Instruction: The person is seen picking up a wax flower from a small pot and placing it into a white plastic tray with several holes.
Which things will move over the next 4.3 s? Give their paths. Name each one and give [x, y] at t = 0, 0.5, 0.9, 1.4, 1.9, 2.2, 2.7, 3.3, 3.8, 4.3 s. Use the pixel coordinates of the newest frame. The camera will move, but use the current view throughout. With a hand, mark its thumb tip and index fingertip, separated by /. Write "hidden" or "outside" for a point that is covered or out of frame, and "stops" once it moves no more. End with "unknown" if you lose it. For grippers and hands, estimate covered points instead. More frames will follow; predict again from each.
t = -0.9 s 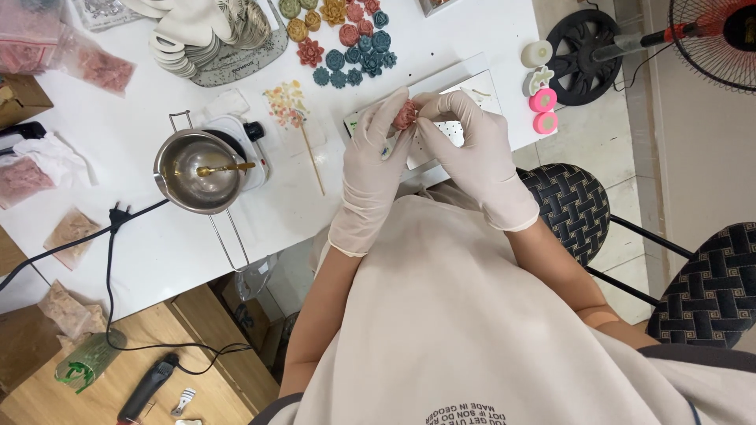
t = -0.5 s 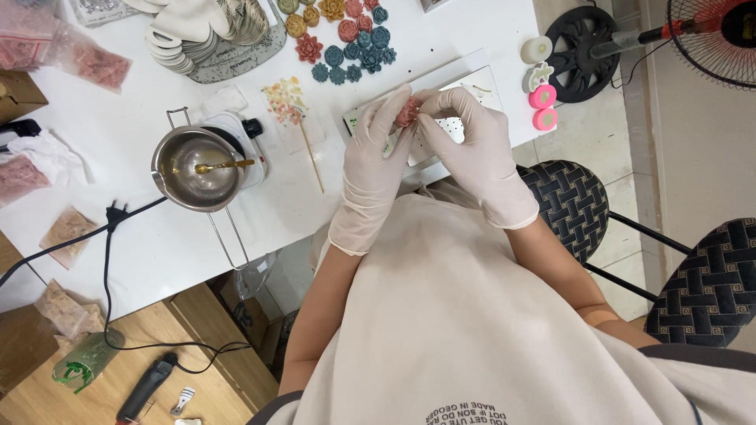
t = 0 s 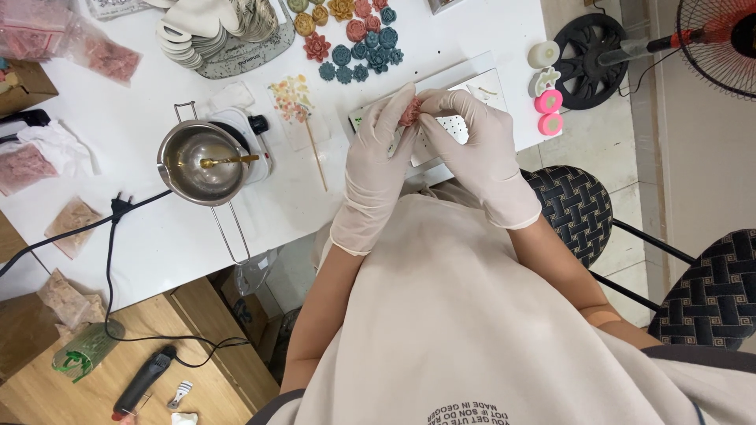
pink round wax flower: [410, 113] [411, 114] [411, 114] [409, 114] [396, 101] [396, 103] [374, 98] [341, 26] [333, 24] [330, 26]
left hand: [412, 132]/[408, 86] [413, 131]/[411, 87] [414, 131]/[411, 86] [411, 131]/[408, 86] [403, 120]/[389, 79] [404, 123]/[391, 81] [379, 132]/[360, 80] [346, 128]/[320, 98] [334, 134]/[310, 110] [337, 132]/[316, 107]
right hand: [427, 119]/[426, 106] [428, 117]/[426, 103] [426, 117]/[426, 104] [425, 118]/[425, 106] [412, 125]/[420, 89] [404, 118]/[409, 82] [372, 118]/[375, 78] [344, 43]/outside [343, 35]/outside [351, 22]/outside

